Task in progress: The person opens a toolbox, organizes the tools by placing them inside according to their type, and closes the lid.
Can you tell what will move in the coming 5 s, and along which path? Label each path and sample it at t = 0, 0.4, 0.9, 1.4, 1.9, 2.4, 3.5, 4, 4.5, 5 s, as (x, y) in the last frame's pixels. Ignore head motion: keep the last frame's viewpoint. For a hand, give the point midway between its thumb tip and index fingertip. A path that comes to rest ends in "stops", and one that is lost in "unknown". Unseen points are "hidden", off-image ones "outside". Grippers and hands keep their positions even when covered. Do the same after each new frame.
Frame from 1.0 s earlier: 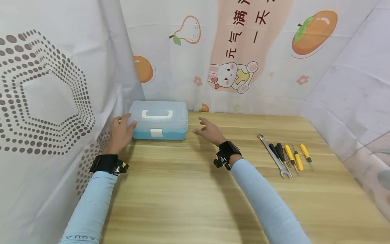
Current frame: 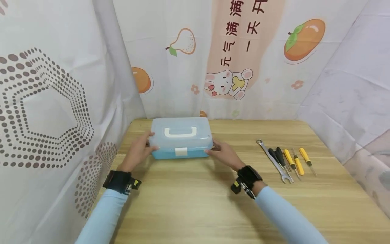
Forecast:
blue toolbox with clear lid: (181, 138) (205, 149) (208, 150) stops
left hand: (159, 141) (182, 153) (188, 155) (189, 158) (190, 158) (189, 157) (187, 157) (183, 155) (184, 156) (182, 151)
right hand: (211, 144) (240, 159) (229, 177) (214, 173) (213, 173) (213, 172) (218, 173) (213, 184) (243, 167) (246, 156)

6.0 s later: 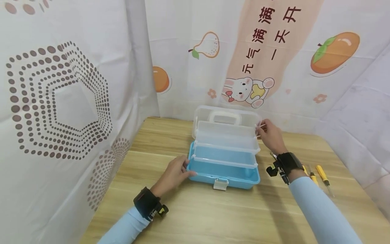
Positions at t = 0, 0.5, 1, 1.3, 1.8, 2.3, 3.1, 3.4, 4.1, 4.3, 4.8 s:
silver combination wrench: (288, 175) (288, 175) (288, 175) (288, 175) (288, 175) (288, 175) (289, 176) (290, 176) (293, 173) (295, 172) (296, 169)
right hand: (263, 127) (257, 136) (256, 142) (268, 149) (302, 190) (305, 199) (303, 198) (304, 196) (307, 192) (307, 191) (309, 188)

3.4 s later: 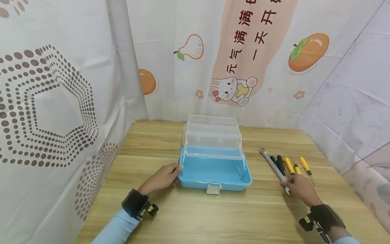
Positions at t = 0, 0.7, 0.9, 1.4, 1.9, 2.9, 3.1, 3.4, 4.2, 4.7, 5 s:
silver combination wrench: (275, 169) (277, 165) (279, 164) (280, 161) (279, 161) (279, 160) (278, 160) (277, 159) stops
right hand: (289, 186) (291, 183) (292, 181) (293, 179) (292, 177) (291, 177) stops

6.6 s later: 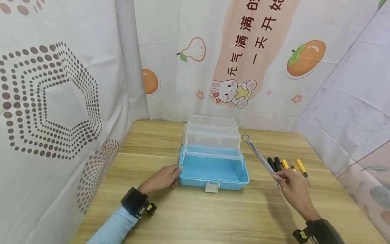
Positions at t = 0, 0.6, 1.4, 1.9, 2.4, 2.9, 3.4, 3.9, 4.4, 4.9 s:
silver combination wrench: (263, 161) (261, 161) (256, 160) (253, 159) (251, 159) (248, 159) (246, 158) (244, 158) (240, 158) (237, 158)
right hand: (280, 178) (279, 177) (276, 177) (273, 176) (270, 175) (267, 175) (265, 174) (263, 173) (260, 173) (257, 172)

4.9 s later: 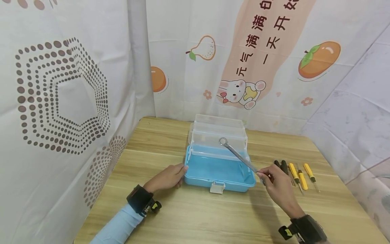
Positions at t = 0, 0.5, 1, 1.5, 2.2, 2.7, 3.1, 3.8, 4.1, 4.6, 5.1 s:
silver combination wrench: (244, 160) (240, 161) (235, 161) (231, 163) (226, 167) (222, 173) (219, 179) (218, 182) (216, 181) (216, 176) (217, 169)
right hand: (264, 176) (261, 175) (257, 175) (254, 176) (250, 177) (246, 178) (242, 182) (241, 182) (238, 182) (239, 177) (238, 177)

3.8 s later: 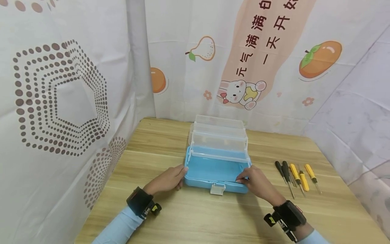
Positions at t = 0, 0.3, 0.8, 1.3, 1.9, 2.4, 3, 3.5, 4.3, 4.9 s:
silver combination wrench: (218, 183) (216, 182) (216, 176) (217, 170) stops
right hand: (241, 183) (239, 183) (240, 178) (238, 178) (235, 181) (243, 172) (294, 188) (299, 198) stops

